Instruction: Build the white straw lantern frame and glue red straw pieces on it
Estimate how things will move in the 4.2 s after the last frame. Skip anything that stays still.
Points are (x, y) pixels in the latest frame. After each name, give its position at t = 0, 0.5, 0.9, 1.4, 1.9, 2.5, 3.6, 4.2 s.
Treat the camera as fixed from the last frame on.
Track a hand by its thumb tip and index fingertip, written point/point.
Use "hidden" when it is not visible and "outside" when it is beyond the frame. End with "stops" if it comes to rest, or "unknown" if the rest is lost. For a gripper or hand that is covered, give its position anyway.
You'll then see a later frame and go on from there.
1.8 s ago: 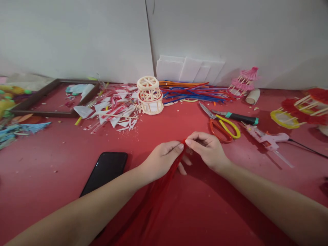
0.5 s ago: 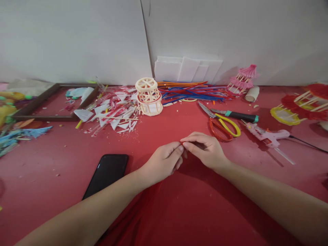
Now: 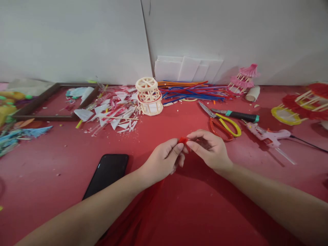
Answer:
left hand: (185, 143)/(185, 154) (184, 142)/(186, 154) (184, 142)/(186, 154) (184, 143)/(185, 156) (183, 143)/(185, 156) (182, 144)/(183, 158) (188, 148)/(184, 162) (185, 142)/(183, 156)
right hand: (188, 143)/(189, 140) (190, 143)/(188, 143) (190, 143)/(189, 144) (189, 143)/(188, 143) (188, 144)/(187, 143) (187, 145)/(187, 145) (187, 150)/(183, 142) (191, 150)/(181, 137)

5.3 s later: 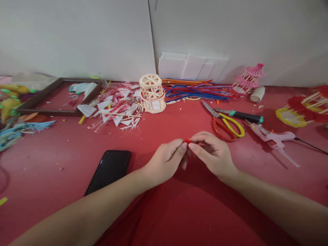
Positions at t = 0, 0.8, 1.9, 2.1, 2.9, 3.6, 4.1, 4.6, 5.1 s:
bunch of long red straws: (151, 196) (151, 196) (148, 205) (148, 209) (149, 207) (145, 194) (149, 168) (153, 165) (156, 167)
white straw lantern frame: (152, 94) (152, 94) (152, 94) (152, 94) (152, 94) (152, 94) (150, 93) (154, 101) (162, 104)
left hand: (187, 143)/(185, 159) (189, 144)/(186, 159) (185, 150)/(183, 157) (182, 152)/(180, 157) (185, 152)/(182, 154) (182, 142)/(183, 145) (157, 116)/(159, 118) (155, 117)/(157, 116) (162, 123)/(163, 123)
right hand: (191, 145)/(189, 143) (192, 144)/(192, 147) (189, 141)/(190, 144) (189, 141)/(191, 144) (188, 142)/(190, 146) (196, 126)/(191, 128) (163, 107)/(159, 100) (167, 109)/(161, 107) (177, 113)/(171, 109)

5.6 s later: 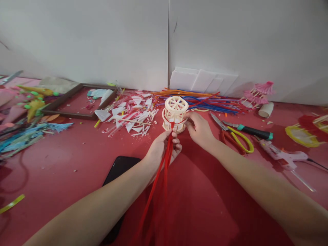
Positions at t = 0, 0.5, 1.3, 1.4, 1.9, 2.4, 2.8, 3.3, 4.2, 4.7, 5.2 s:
bunch of long red straws: (164, 176) (164, 177) (164, 175) (164, 175) (165, 176) (164, 175) (164, 173) (167, 173) (167, 176) (171, 194) (171, 205)
scissors with yellow and red handles: (231, 133) (231, 133) (231, 133) (231, 133) (231, 133) (231, 133) (231, 133) (231, 133) (231, 133) (230, 132) (245, 180)
left hand: (171, 132)/(173, 131) (172, 131)/(173, 131) (173, 131)/(175, 130) (173, 130)/(175, 130) (173, 129)/(174, 130) (173, 128)/(174, 130) (173, 128)/(174, 129) (174, 129)/(176, 130) (174, 131)/(175, 134) (198, 148)/(192, 153) (198, 152)/(193, 158)
right hand: (188, 124)/(183, 120) (187, 124)/(182, 120) (178, 126)/(174, 125) (179, 127)/(173, 126) (181, 125)/(170, 127) (181, 126)/(173, 122) (182, 127)/(177, 124) (181, 126)/(176, 124) (193, 119)/(189, 113) (238, 146)/(238, 145) (240, 192)/(252, 202)

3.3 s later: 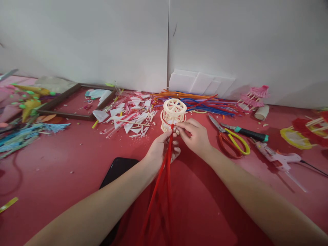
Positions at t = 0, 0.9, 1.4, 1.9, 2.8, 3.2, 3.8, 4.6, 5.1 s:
bunch of long red straws: (165, 174) (165, 178) (169, 195) (169, 206) (170, 208) (170, 208) (169, 208) (168, 210) (165, 209)
scissors with yellow and red handles: (228, 135) (228, 135) (227, 134) (241, 182) (237, 194) (238, 192) (237, 190) (236, 191) (234, 190)
left hand: (173, 131)/(175, 131) (172, 132)/(173, 136) (196, 150)/(190, 155) (196, 154)/(191, 160) (198, 156)/(193, 162) (196, 156)/(193, 164) (197, 157)/(192, 162) (193, 158)/(193, 164) (192, 157)/(191, 163)
right hand: (180, 128)/(174, 126) (191, 121)/(188, 115) (235, 148)/(235, 147) (236, 193)/(248, 203) (225, 199)/(238, 207) (227, 202)/(241, 205) (227, 197)/(243, 207) (224, 204)/(239, 213) (222, 198)/(239, 211)

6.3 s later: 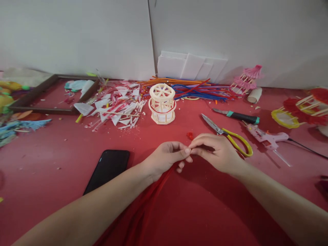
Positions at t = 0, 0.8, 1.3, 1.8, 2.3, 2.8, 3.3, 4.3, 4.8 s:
bunch of long red straws: (154, 191) (154, 189) (156, 189) (158, 188) (156, 189) (157, 189) (159, 193) (162, 189) (185, 191)
left hand: (197, 150)/(189, 156) (182, 137)/(180, 142) (189, 141)/(183, 144) (190, 143)/(185, 147) (190, 144)/(185, 148) (191, 145)/(186, 149) (195, 152)/(189, 158) (188, 141)/(185, 147) (189, 143)/(188, 148)
right hand: (192, 149)/(189, 151) (194, 141)/(198, 141) (188, 141)/(188, 145) (189, 144)/(190, 144) (189, 148)/(183, 139) (188, 151)/(180, 138) (190, 148)/(188, 151) (187, 149)/(183, 147) (183, 151)/(179, 155)

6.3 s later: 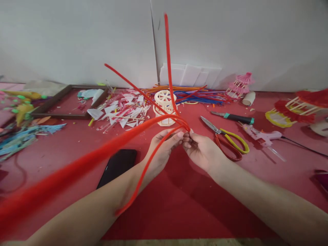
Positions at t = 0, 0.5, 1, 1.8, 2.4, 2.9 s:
bunch of long red straws: (160, 120) (142, 129) (158, 94) (184, 123) stops
left hand: (184, 134)/(181, 132) (185, 135)/(184, 134) (181, 133)/(180, 132) (194, 143)/(182, 140) stops
right hand: (186, 128)/(189, 132) (184, 127)/(185, 135) (178, 136)/(181, 143) (194, 155)/(192, 151) (196, 152)/(188, 151) (195, 152)/(190, 149)

